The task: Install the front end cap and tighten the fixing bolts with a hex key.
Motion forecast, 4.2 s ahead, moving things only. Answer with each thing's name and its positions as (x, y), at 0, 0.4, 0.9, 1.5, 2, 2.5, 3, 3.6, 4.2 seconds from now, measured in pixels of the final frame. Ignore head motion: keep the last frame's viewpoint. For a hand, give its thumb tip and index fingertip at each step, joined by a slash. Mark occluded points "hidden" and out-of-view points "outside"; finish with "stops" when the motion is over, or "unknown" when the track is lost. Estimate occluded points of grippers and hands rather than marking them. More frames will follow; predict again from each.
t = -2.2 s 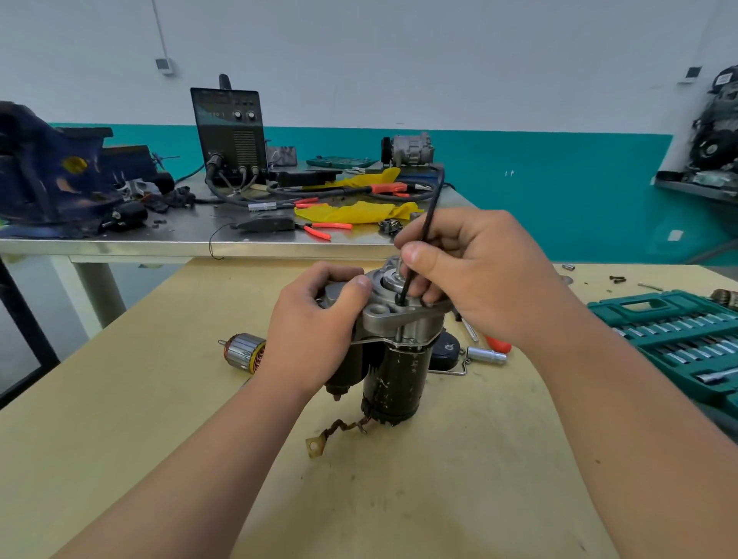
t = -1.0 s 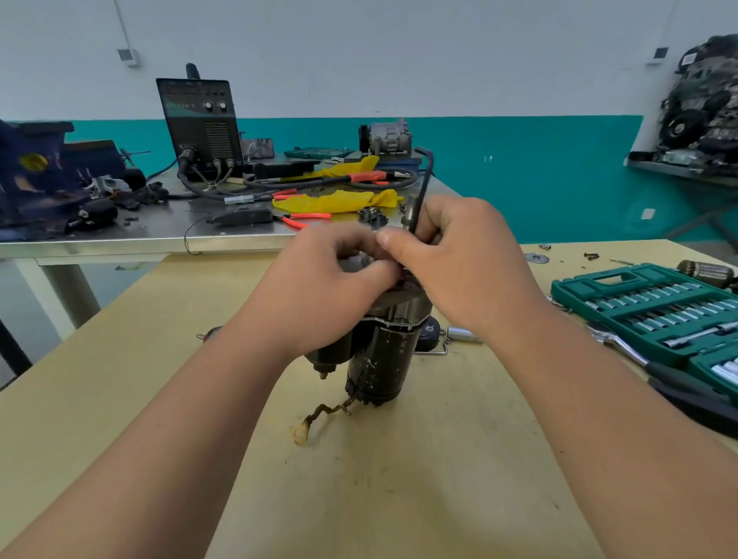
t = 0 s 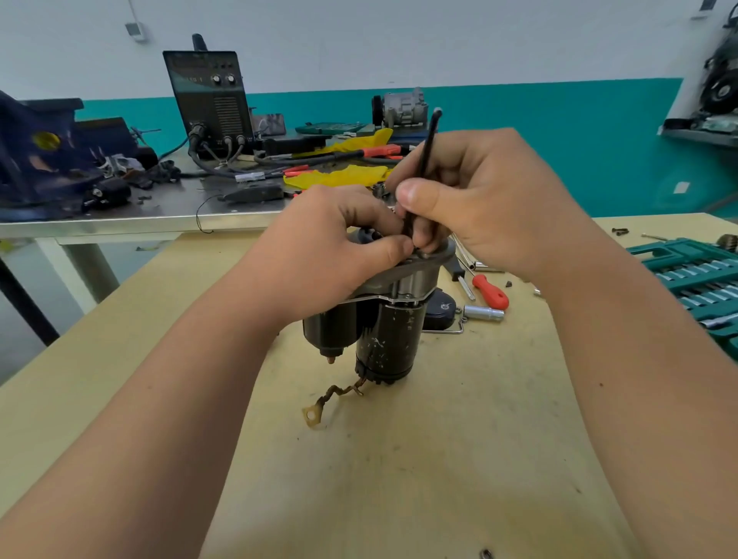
starter motor with silver end cap: (378, 302) (380, 304) (350, 325) (347, 328) (350, 330) (361, 331) (368, 334) (379, 338) (391, 341)
black L-shaped hex key: (422, 167) (423, 164) (405, 291) (415, 312) (407, 329) (426, 307) (451, 280) (488, 255) hidden
left hand: (417, 241)/(416, 244) (414, 229)/(418, 234) (337, 283)/(297, 275) (266, 274)/(265, 291) (311, 245)/(292, 298) (322, 253)/(301, 301) (349, 329)/(350, 306) (353, 316)/(345, 289) (374, 313)/(357, 279)
right hand: (396, 186)/(389, 188) (391, 182)/(387, 190) (367, 342)/(382, 259) (387, 326)/(382, 280) (381, 339)/(377, 290) (384, 332)/(390, 296) (435, 279)/(405, 292) (447, 245)/(457, 291) (409, 289)/(408, 318)

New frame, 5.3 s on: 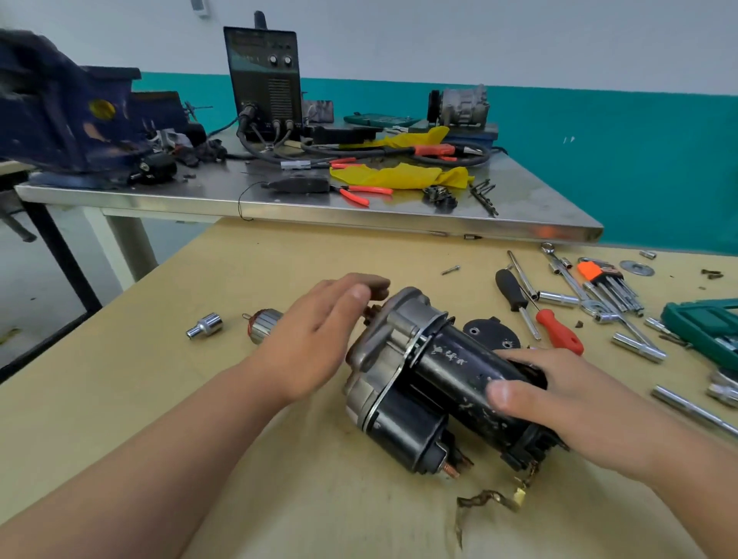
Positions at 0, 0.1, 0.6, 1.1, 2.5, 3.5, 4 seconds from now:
starter motor with silver end cap: (436, 380) (432, 382) (429, 392) (427, 409) (433, 425) (466, 432) (464, 452)
black L-shaped hex key: hidden hidden hidden (525, 377) (562, 388) (569, 373) (593, 399)
armature rotor with copper windings: (265, 325) (265, 325) (251, 343) (233, 360) (216, 424) (211, 388) (226, 390)
left hand: (374, 293)/(397, 285) (345, 316)/(372, 286) (341, 266)/(386, 306) (344, 262)/(361, 322) (335, 386)/(319, 389) (353, 377)/(352, 387) (355, 392)/(355, 403)
right hand: (490, 396)/(463, 378) (518, 398)/(453, 374) (498, 433)/(453, 357) (490, 420)/(441, 365) (512, 440)/(460, 359) (520, 387)/(478, 371) (551, 467)/(500, 386)

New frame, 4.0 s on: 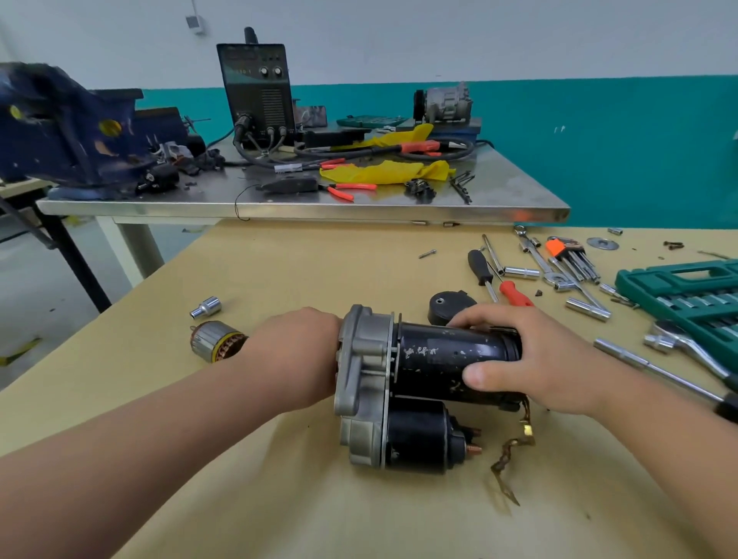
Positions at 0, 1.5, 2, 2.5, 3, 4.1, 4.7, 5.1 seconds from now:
starter motor with silver end cap: (413, 386) (401, 360) (402, 351) (406, 362) (424, 362) (487, 336) (478, 343) (468, 342)
black L-shaped hex key: (498, 328) (519, 412) (530, 393) stops
armature rotor with copper windings: (219, 342) (252, 319) (252, 319) (252, 319) (252, 319) (252, 319) hidden hidden
left hand: (330, 350)/(327, 355) (382, 333)/(373, 309) (379, 318)/(381, 286) (397, 326)/(397, 275) (376, 341)/(364, 237) (469, 309)/(490, 239) (476, 358)/(520, 256) (489, 270)/(488, 284)
right hand: (467, 382)/(440, 332) (480, 309)/(452, 337) (420, 297)/(434, 262) (376, 344)/(387, 269) (416, 372)/(459, 284) (481, 320)/(538, 250) (471, 351)/(540, 266) (477, 351)/(548, 263)

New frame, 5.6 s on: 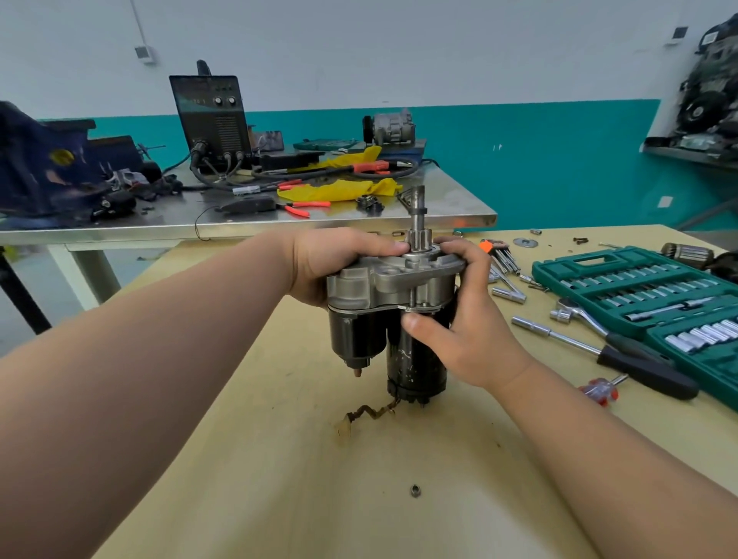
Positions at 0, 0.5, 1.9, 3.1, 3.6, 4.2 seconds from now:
starter motor with silver end cap: (392, 313) (390, 312) (399, 313) (408, 319) stops
black L-shaped hex key: (467, 368) (467, 368) (438, 186) (449, 196) (446, 197) (444, 191)
left hand: (410, 254)/(421, 278) (394, 252)/(405, 279) (411, 250)/(414, 283) (431, 253)/(428, 280) (428, 252)/(424, 280) (432, 254)/(430, 284)
right hand: (401, 318)/(434, 248) (481, 300)/(473, 266) (431, 203)/(424, 198) (409, 216)/(443, 230) (413, 210)/(448, 225) (411, 201)/(418, 215)

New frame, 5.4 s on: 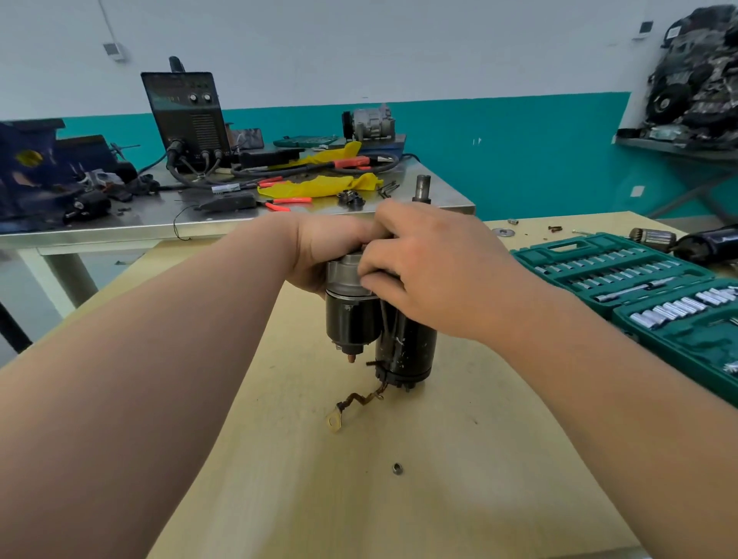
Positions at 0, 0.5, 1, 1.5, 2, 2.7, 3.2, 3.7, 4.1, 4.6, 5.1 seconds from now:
starter motor with silver end cap: (383, 317) (378, 314) (373, 319) (389, 296) (381, 293) (385, 307) (383, 305) (390, 311) stops
black L-shaped hex key: (385, 323) (387, 322) (368, 383) (332, 372) (325, 384) (417, 184) (413, 186) (422, 193) (430, 191) (425, 199) (436, 194)
left hand: (401, 261)/(399, 275) (395, 252)/(394, 272) (408, 261)/(401, 272) (409, 235)/(403, 265) (396, 237)/(399, 263) (403, 242)/(405, 271) (403, 240)/(404, 268) (413, 243)/(413, 269) stops
right hand: (351, 265)/(350, 264) (369, 268)/(378, 261) (378, 286)/(381, 281) (368, 379)/(357, 375) (360, 383)/(354, 382) (412, 186)/(396, 141) (402, 119)/(389, 142) (420, 122)/(404, 140) (422, 125)/(395, 130) (419, 126)/(430, 146) (434, 123)/(403, 131)

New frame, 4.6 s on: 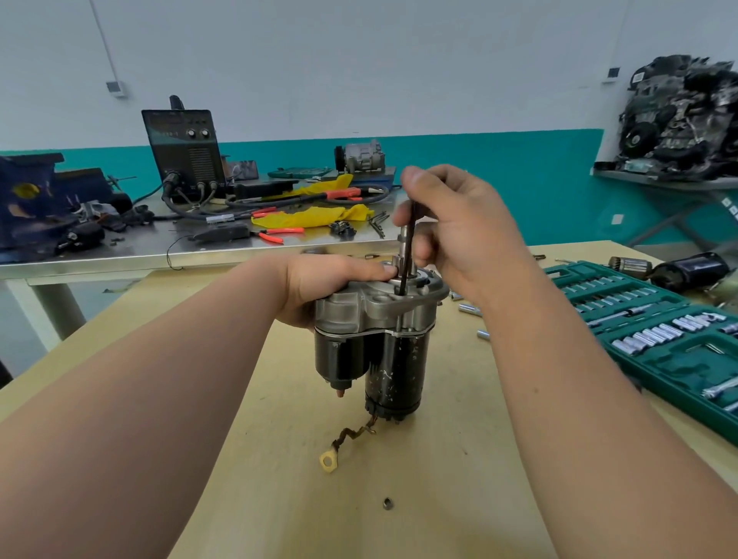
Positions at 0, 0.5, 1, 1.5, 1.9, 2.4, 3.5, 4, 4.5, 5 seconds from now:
black L-shaped hex key: (409, 236) (419, 231) (415, 239) (416, 237) (402, 233) (399, 227) (416, 279) (409, 291) (418, 293) (423, 292)
left hand: (396, 278)/(398, 303) (400, 276)/(400, 300) (402, 280)/(402, 304) (393, 278)/(394, 304) (393, 275)/(396, 298) (399, 271)/(396, 299) (384, 291)/(386, 318) (402, 286)/(399, 316) (413, 285)/(405, 310) (419, 284)/(409, 310)
right hand: (402, 170)/(412, 189) (415, 169)/(387, 175) (414, 171)/(420, 187) (412, 211)/(399, 215) (386, 205)/(394, 222) (388, 219)/(394, 238) (412, 278)/(393, 282) (403, 283)/(397, 299) (408, 280)/(404, 290) (420, 281)/(428, 298)

